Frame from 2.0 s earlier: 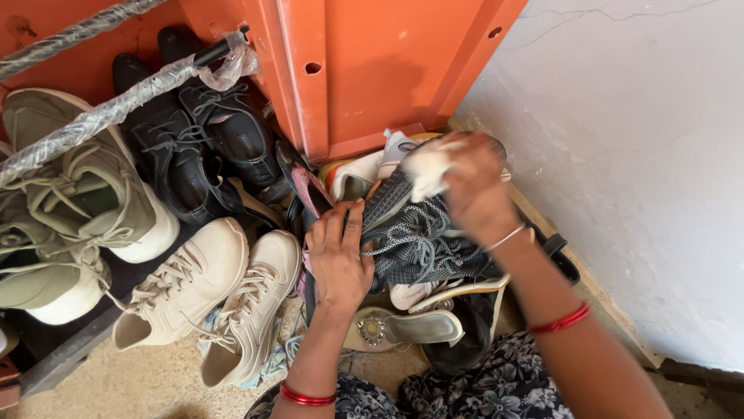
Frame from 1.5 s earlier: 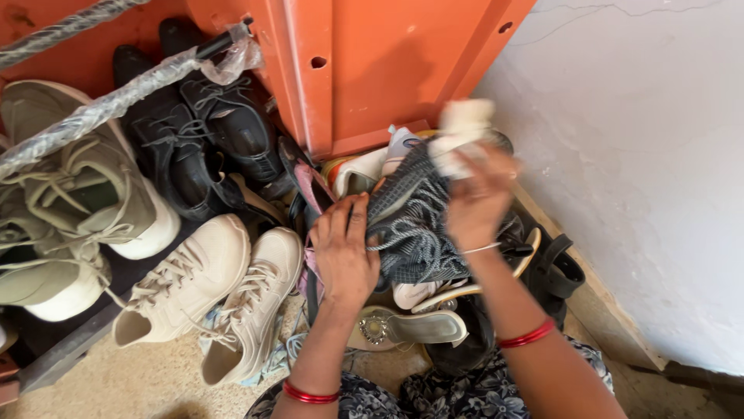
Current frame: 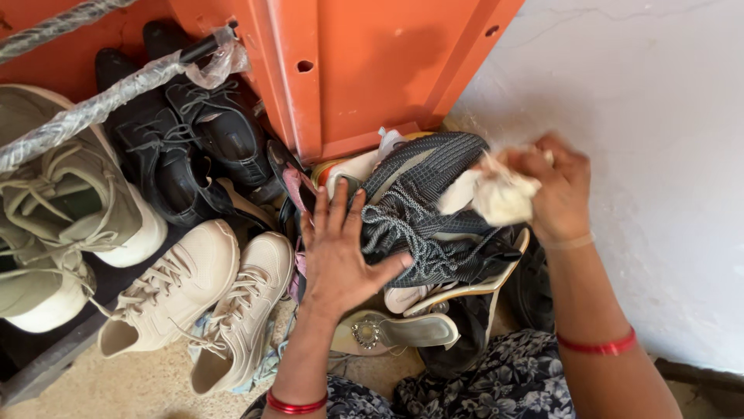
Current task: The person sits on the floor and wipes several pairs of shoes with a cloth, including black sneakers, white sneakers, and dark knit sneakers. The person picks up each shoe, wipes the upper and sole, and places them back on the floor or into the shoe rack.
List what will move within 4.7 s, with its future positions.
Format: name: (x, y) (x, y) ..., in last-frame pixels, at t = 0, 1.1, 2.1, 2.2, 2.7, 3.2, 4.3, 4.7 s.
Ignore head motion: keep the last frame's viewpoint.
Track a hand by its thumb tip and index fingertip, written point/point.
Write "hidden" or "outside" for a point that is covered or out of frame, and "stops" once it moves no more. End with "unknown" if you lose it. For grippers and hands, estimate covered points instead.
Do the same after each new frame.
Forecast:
dark gray knit sneaker: (418, 177) (393, 196) (395, 192) (393, 195) (394, 199) (394, 209) (391, 173) (394, 160)
crumpled white cloth: (498, 194) (441, 140) (428, 136) (431, 141) (423, 256) (399, 150) (511, 145) (471, 119)
left hand: (396, 257)/(358, 197) (363, 222)/(354, 211) (369, 233)/(360, 191) (365, 233)/(360, 193) (354, 228)/(354, 203) (364, 228)/(359, 212) (361, 262)/(356, 204) (358, 240)/(341, 201)
right hand: (518, 157)/(512, 160) (448, 151)/(441, 135) (426, 148)/(435, 114) (428, 160)/(428, 128) (429, 264)/(425, 238) (401, 176)/(386, 146) (497, 153)/(516, 132) (475, 136)/(481, 105)

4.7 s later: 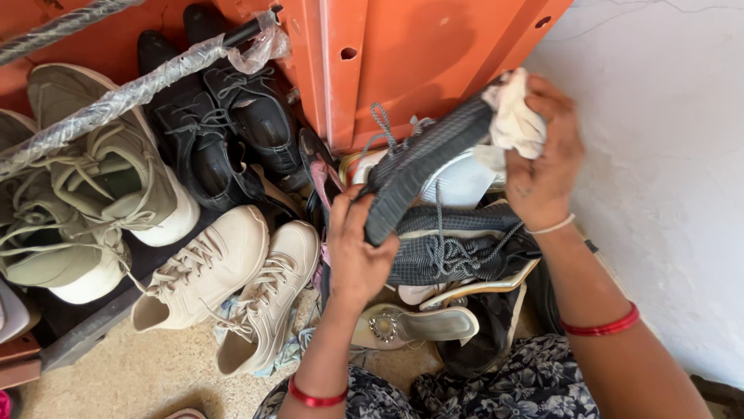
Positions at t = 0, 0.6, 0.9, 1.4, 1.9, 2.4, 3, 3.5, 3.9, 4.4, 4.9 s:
dark gray knit sneaker: (428, 154) (464, 165) (455, 173) (446, 182) (464, 168) (456, 178) (451, 188) (455, 176) (459, 181) (463, 181) (451, 187)
crumpled white cloth: (514, 114) (443, 190) (374, 226) (517, 125) (435, 172) (550, 129) (507, 157) (418, 200) (386, 219) (380, 221) (477, 186)
left hand: (386, 233)/(372, 193) (407, 236)/(387, 187) (394, 223)/(374, 182) (404, 226)/(381, 183) (402, 225)/(374, 187) (405, 227)/(380, 186) (403, 229)/(361, 172) (398, 230)/(373, 189) (398, 241)/(391, 200) (396, 234)/(384, 192) (405, 233)/(386, 196)
right hand: (516, 132)/(526, 100) (436, 200)/(420, 191) (365, 242)/(354, 236) (527, 145)/(507, 121) (414, 209)/(400, 196) (538, 145)/(530, 134) (490, 194)/(476, 188) (412, 229)/(406, 210) (400, 249)/(392, 236) (398, 246)/(382, 232) (492, 198)/(477, 192)

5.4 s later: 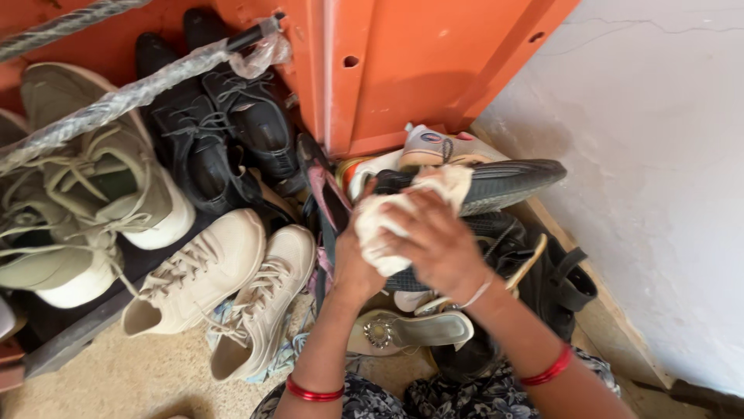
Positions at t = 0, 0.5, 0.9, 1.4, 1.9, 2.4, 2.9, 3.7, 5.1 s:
dark gray knit sneaker: (471, 189) (462, 196) (464, 194) (425, 203) (290, 204) (367, 210) (370, 222) (363, 208) (437, 196)
crumpled white cloth: (401, 215) (515, 181) (515, 180) (492, 247) (398, 231) (468, 238) (437, 194) (461, 192) (457, 171)
left hand: (401, 242)/(397, 202) (410, 241)/(396, 204) (404, 239)/(395, 201) (378, 234)/(367, 218) (298, 238)/(258, 217) (405, 258)/(411, 205) (397, 263)/(403, 218) (399, 251)/(408, 206) (389, 242)/(382, 222)
right hand: (407, 243)/(389, 232) (526, 192)/(523, 183) (516, 210)/(515, 167) (482, 240)/(492, 230) (398, 241)/(394, 219) (455, 234)/(462, 221) (439, 182)/(427, 182) (430, 199)/(442, 163) (449, 192)/(451, 178)

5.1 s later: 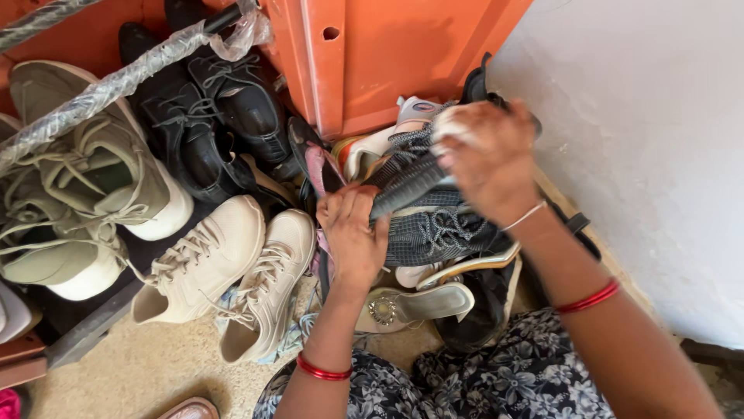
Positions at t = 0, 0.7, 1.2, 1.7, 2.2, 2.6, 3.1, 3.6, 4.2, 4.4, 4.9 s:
dark gray knit sneaker: (432, 163) (454, 155) (443, 151) (439, 162) (453, 150) (440, 158) (448, 143) (441, 138) (443, 140) (449, 137) (455, 152)
crumpled white cloth: (451, 134) (544, 132) (534, 112) (424, 139) (414, 172) (468, 127) (414, 171) (369, 198) (406, 173) (364, 205) (403, 157)
left hand: (386, 213)/(377, 193) (393, 226)/(379, 192) (392, 210)/(370, 190) (392, 216)/(363, 194) (391, 220)/(368, 201) (382, 214)/(356, 199) (377, 213)/(357, 194) (372, 216)/(353, 205) (371, 209)/(351, 190) (356, 214)/(350, 189) (376, 212)/(357, 187)
right hand: (444, 157)/(445, 142) (556, 104)/(558, 107) (531, 104)/(550, 98) (424, 159)/(423, 141) (426, 221)/(397, 193) (489, 168)/(465, 142) (423, 207)/(409, 188) (395, 226)/(383, 216) (402, 219)/(386, 200) (365, 246)/(355, 222) (407, 199)/(403, 175)

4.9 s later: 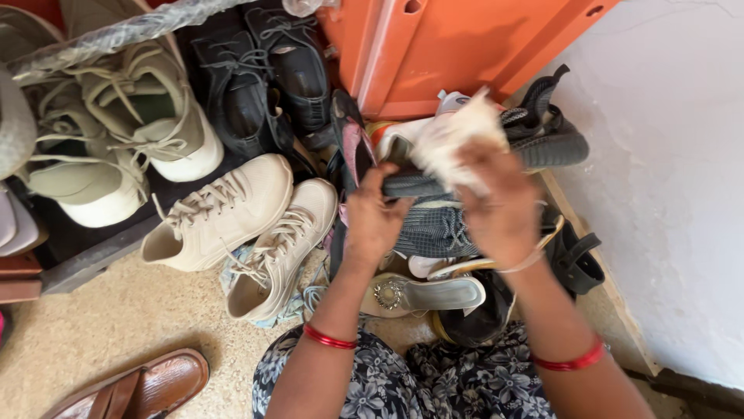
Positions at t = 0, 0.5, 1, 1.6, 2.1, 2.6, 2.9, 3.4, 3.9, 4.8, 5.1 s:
dark gray knit sneaker: (500, 149) (470, 139) (474, 131) (485, 135) (470, 141) (485, 133) (476, 139) (479, 148) (484, 149) (480, 168) (473, 168)
crumpled white cloth: (458, 142) (487, 144) (402, 145) (386, 160) (483, 116) (390, 150) (479, 121) (524, 126) (517, 129) (588, 163) (572, 167)
left hand: (409, 196)/(394, 167) (411, 186)/(387, 171) (395, 187)/(381, 164) (390, 187)/(384, 176) (406, 181)/(383, 163) (383, 187)/(377, 175) (407, 184)/(384, 176) (426, 196)/(411, 156) (426, 185)/(414, 160) (404, 206)/(422, 172) (404, 217)/(408, 153)
right hand: (453, 184)/(455, 159) (484, 165)/(492, 136) (415, 191)/(402, 173) (374, 198)/(373, 190) (484, 152)/(472, 129) (387, 199)/(378, 185) (500, 165)/(483, 133) (513, 165)/(508, 136) (523, 166)/(512, 146) (591, 163)/(591, 146) (549, 188)/(573, 163)

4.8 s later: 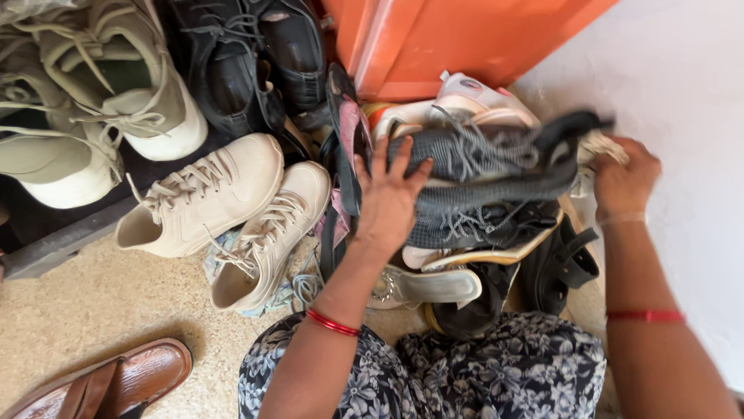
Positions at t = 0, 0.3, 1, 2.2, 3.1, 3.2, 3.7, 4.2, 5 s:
dark gray knit sneaker: (488, 157) (481, 157) (493, 164) (486, 163) (481, 161) (483, 162) (484, 163) (495, 164) (455, 100)
crumpled white cloth: (598, 154) (587, 159) (423, 159) (471, 212) (505, 208) (500, 217) (489, 227) (473, 229) (515, 199)
left hand: (407, 195)/(427, 160) (406, 206)/(412, 140) (421, 216)/(383, 132) (428, 215)/(388, 131) (435, 194)/(412, 141) (436, 195)/(413, 140) (440, 205)/(415, 136) (441, 201)/(419, 139) (475, 222)/(448, 205)
right hand: (601, 154)/(602, 136) (562, 180)/(589, 156) (427, 199)/(427, 183) (479, 190)/(466, 180) (519, 171)/(517, 165) (503, 181)/(501, 177) (478, 197)/(495, 186) (478, 188)/(484, 164) (489, 144)/(473, 135)

